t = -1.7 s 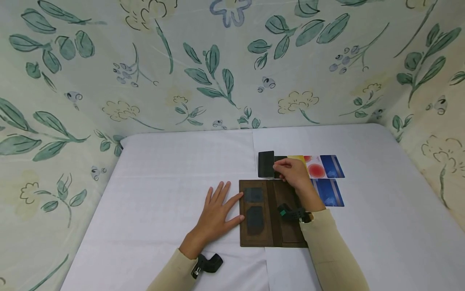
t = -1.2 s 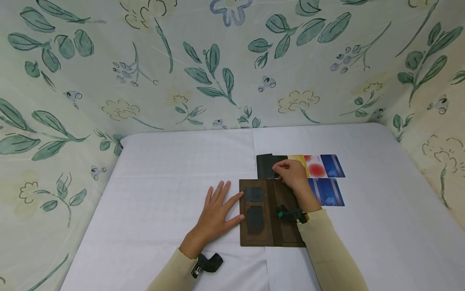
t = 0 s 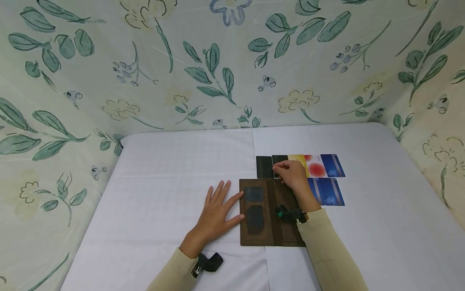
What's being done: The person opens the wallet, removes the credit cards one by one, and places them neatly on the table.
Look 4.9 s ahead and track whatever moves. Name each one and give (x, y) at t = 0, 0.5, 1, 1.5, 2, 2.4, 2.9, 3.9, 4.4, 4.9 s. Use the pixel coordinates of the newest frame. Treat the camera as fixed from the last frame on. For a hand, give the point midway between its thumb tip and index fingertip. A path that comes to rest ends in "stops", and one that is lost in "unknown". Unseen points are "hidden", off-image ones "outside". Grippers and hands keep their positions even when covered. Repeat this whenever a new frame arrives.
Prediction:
right hand: (278, 167) (276, 167) (267, 177) (266, 185) (265, 186) (265, 187) (265, 187) (264, 187) stops

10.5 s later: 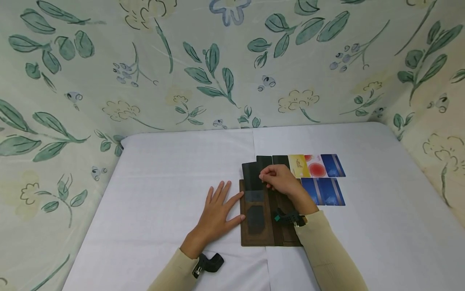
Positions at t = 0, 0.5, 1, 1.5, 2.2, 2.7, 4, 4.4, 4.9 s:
black card: (251, 176) (251, 166) (248, 162) (247, 164) stops
right hand: (264, 177) (263, 168) (260, 163) (259, 165) (261, 166) (261, 165) (267, 188) stops

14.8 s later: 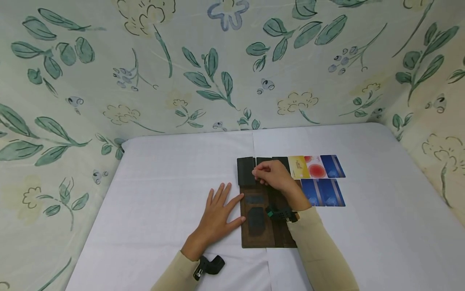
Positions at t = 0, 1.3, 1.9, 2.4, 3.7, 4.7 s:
black card: (246, 171) (234, 167) (232, 169) stops
right hand: (256, 173) (244, 168) (243, 170) (244, 170) (262, 193) (266, 197)

